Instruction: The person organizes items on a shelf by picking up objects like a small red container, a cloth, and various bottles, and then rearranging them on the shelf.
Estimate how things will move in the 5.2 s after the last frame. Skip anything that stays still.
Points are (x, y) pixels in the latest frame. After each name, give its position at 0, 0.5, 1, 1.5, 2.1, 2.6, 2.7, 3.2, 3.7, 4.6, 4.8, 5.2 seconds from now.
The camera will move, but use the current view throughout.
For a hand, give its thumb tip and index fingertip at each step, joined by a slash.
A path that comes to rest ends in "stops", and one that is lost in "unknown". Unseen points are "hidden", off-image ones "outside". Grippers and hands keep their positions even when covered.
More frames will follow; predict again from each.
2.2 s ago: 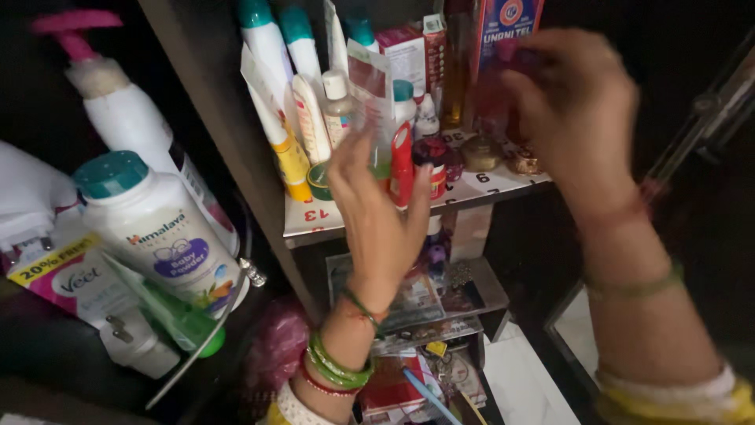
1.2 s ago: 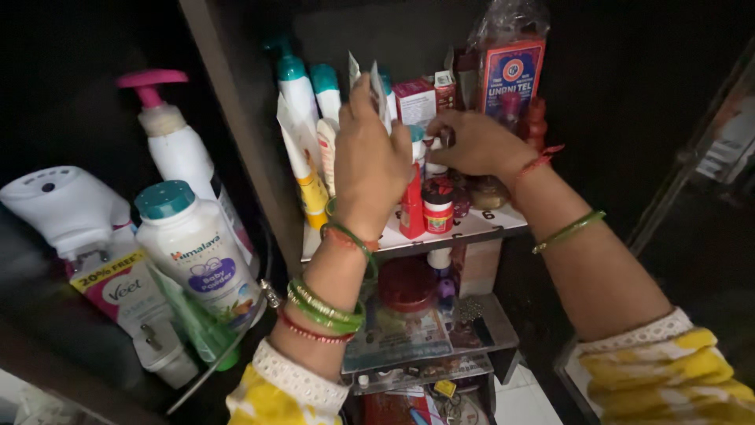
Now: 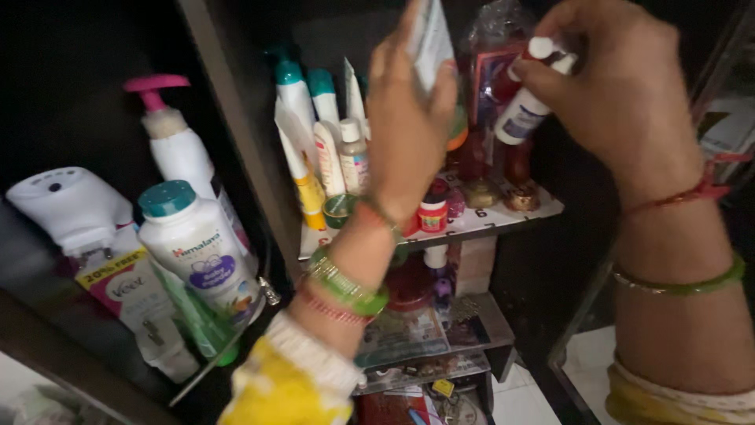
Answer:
green Patanjali tube with orange cap: (439, 71) (459, 114) (454, 86) stops
small white dropper bottle: (528, 106) (530, 135) (523, 146) (476, 160) (472, 135) (451, 172) (452, 175) (437, 165) (426, 152) (423, 158) (430, 156) (434, 149)
small red bottle with red-banded white cap: (524, 67) (517, 102) (503, 116) (461, 141) (415, 113) (386, 147) (384, 148) (381, 158) (378, 168) (385, 128) (416, 104) (430, 108)
left hand: (446, 64)/(416, 7) (470, 113)/(447, 77) (434, 96)/(429, 55) (429, 163)/(430, 137) (424, 128)/(418, 102) (398, 155)/(380, 132) (396, 157)/(380, 135) (396, 166)/(379, 144) (389, 175)/(371, 151) (399, 137)/(372, 107) (425, 114)/(408, 81) (423, 110)/(430, 95)
right hand: (525, 68)/(548, 33) (517, 99)/(542, 64) (508, 111)/(529, 78) (460, 134)/(467, 108) (468, 111)/(456, 77) (433, 152)/(424, 133) (434, 148)/(422, 133) (426, 134)/(428, 133) (428, 165)/(418, 138) (426, 150)/(420, 140) (441, 147)/(434, 139) (446, 143)/(436, 129)

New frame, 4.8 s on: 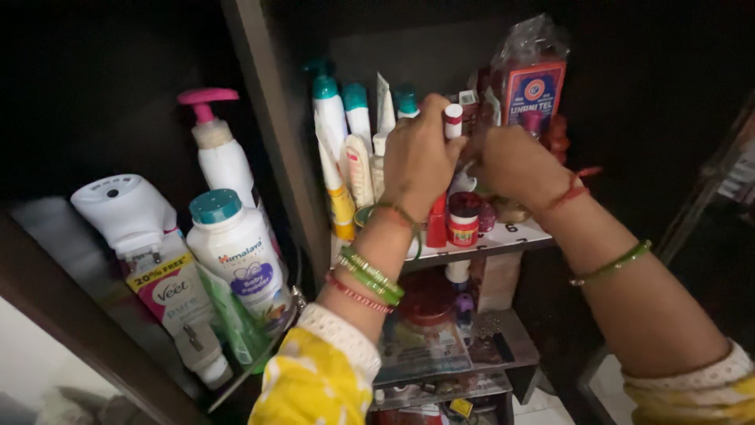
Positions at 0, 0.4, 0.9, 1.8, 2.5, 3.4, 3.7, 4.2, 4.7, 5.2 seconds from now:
small white dropper bottle: (464, 179) (472, 172) (467, 175) (455, 226) stops
small jar with dark green lid: hidden hidden hidden hidden (371, 262) (389, 339) (391, 344) (395, 349) (401, 354) (409, 363)
small red tube: (436, 222) (436, 222) (436, 222) (436, 222) (401, 239) (408, 210) (407, 214) (352, 251) (371, 242) (371, 242)
small red jar with black lid: (464, 221) (464, 221) (464, 221) (464, 221) (464, 221) (464, 221) (464, 221) (464, 221) (468, 263) (395, 258)
left hand: (461, 138)/(446, 106) (457, 133)/(465, 119) (449, 131)/(456, 126) (392, 218)/(393, 192) (395, 271)/(377, 251) (401, 356)/(393, 346) (413, 356)/(402, 340) (408, 317)/(371, 278) (418, 310)/(367, 265) (407, 310)/(377, 261)
right hand: (475, 171)/(467, 162) (481, 167)/(471, 153) (465, 171)/(460, 156) (466, 247)/(467, 210) (405, 241)/(393, 211) (431, 225)/(425, 187) (399, 203)/(400, 179) (341, 245)/(353, 207) (458, 258)/(472, 229) (397, 271)/(413, 232)

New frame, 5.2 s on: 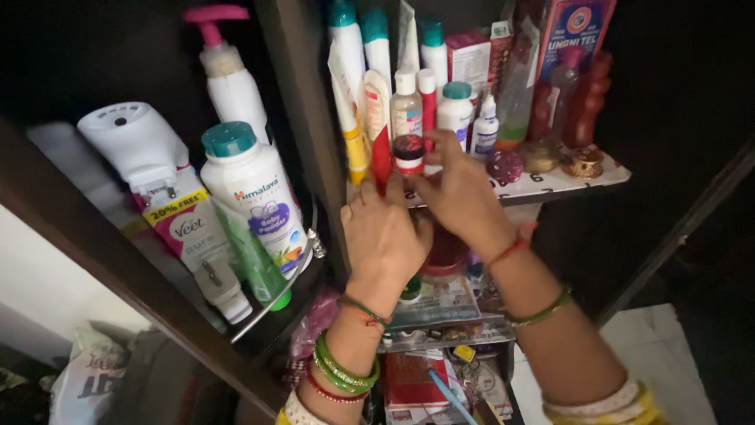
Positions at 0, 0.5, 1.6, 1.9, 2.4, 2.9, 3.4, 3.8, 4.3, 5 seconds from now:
small red jar with black lid: (408, 161) (409, 129) stops
round purple glittery container: (505, 166) (504, 146) (440, 160) (445, 159) (442, 165) (438, 172) (440, 177) (445, 169) (455, 168) (438, 141)
tiny teal and blue tin: (472, 156) (472, 156) (472, 156) (461, 153) (447, 149) (447, 151) (456, 159) (500, 156) stops
ornate copper trinket box: (582, 163) (582, 163) (582, 163) (582, 163) (582, 163) (582, 163) (582, 163) (582, 163) (582, 163) (597, 149)
left hand: (422, 219)/(390, 169) (428, 226)/(390, 172) (458, 216)/(422, 157) (457, 174)/(439, 139) (452, 177)/(436, 144) (449, 183)/(440, 145) (463, 180)/(449, 169) (452, 188)/(450, 151) (458, 185)/(450, 143) (444, 157)/(453, 138)
right hand: (411, 179)/(429, 135) (507, 134)/(504, 119) (456, 142)/(459, 136) (447, 145)/(432, 134) (455, 145)/(453, 144) (461, 152)/(461, 146) (470, 161)/(471, 154) (624, 100)/(607, 91) (468, 158)/(455, 139) (579, 124)/(567, 106)

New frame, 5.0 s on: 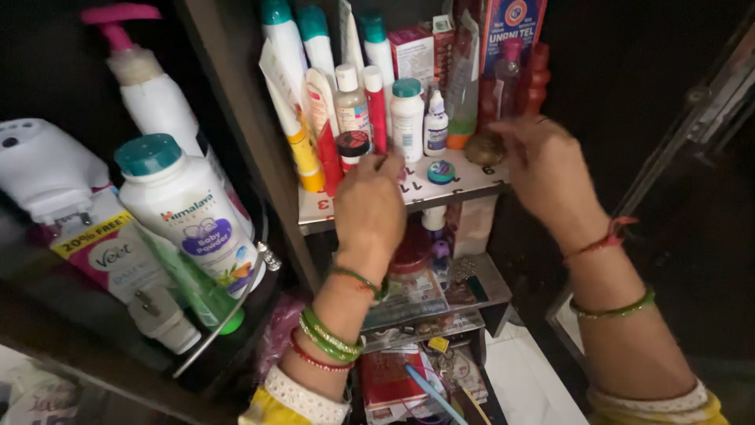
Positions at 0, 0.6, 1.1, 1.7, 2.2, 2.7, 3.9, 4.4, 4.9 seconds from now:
ornate copper trinket box: (526, 153) (531, 154) (441, 165) (412, 167) (399, 167) (399, 167) (399, 167) (399, 167) hidden
round brass container: (485, 149) (485, 149) (485, 149) (485, 149) (485, 149) (438, 162) (431, 161) (431, 161) hidden
left hand: (390, 178)/(397, 160) (416, 184)/(415, 168) (431, 217)/(411, 196) (428, 221)/(404, 201) (425, 228)/(397, 190) (425, 226)/(403, 195) (426, 233)/(400, 181) (446, 365)/(437, 328) outside/(437, 401)
right hand: (508, 141)/(496, 126) (522, 157)/(529, 143) (430, 176)/(434, 158) (407, 183)/(419, 156) (486, 140)/(492, 116) (426, 171)/(437, 142) (474, 250)/(485, 219) (440, 374)/(432, 352) outside/(435, 396)

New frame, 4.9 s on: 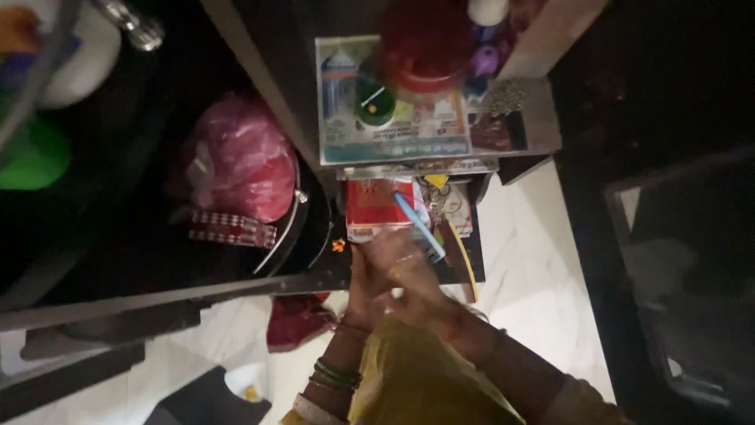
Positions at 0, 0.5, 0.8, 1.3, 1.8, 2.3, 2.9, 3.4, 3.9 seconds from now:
small jar with dark green lid: (375, 106) (375, 106) (375, 106) (341, 81) (338, 113) hidden hidden hidden hidden
left hand: (374, 270)/(378, 244) (373, 312)/(345, 291) (393, 332)/(360, 309) (398, 347)/(364, 323) (398, 344)/(365, 321) (399, 347)/(368, 319) (406, 361)/(403, 337) (430, 392)/(401, 353) (443, 394)/(404, 353)
right hand: (377, 300)/(375, 245) (422, 271)/(424, 271) (422, 218)/(436, 197) (336, 105)/(348, 84) (338, 128)/(355, 111) unknown

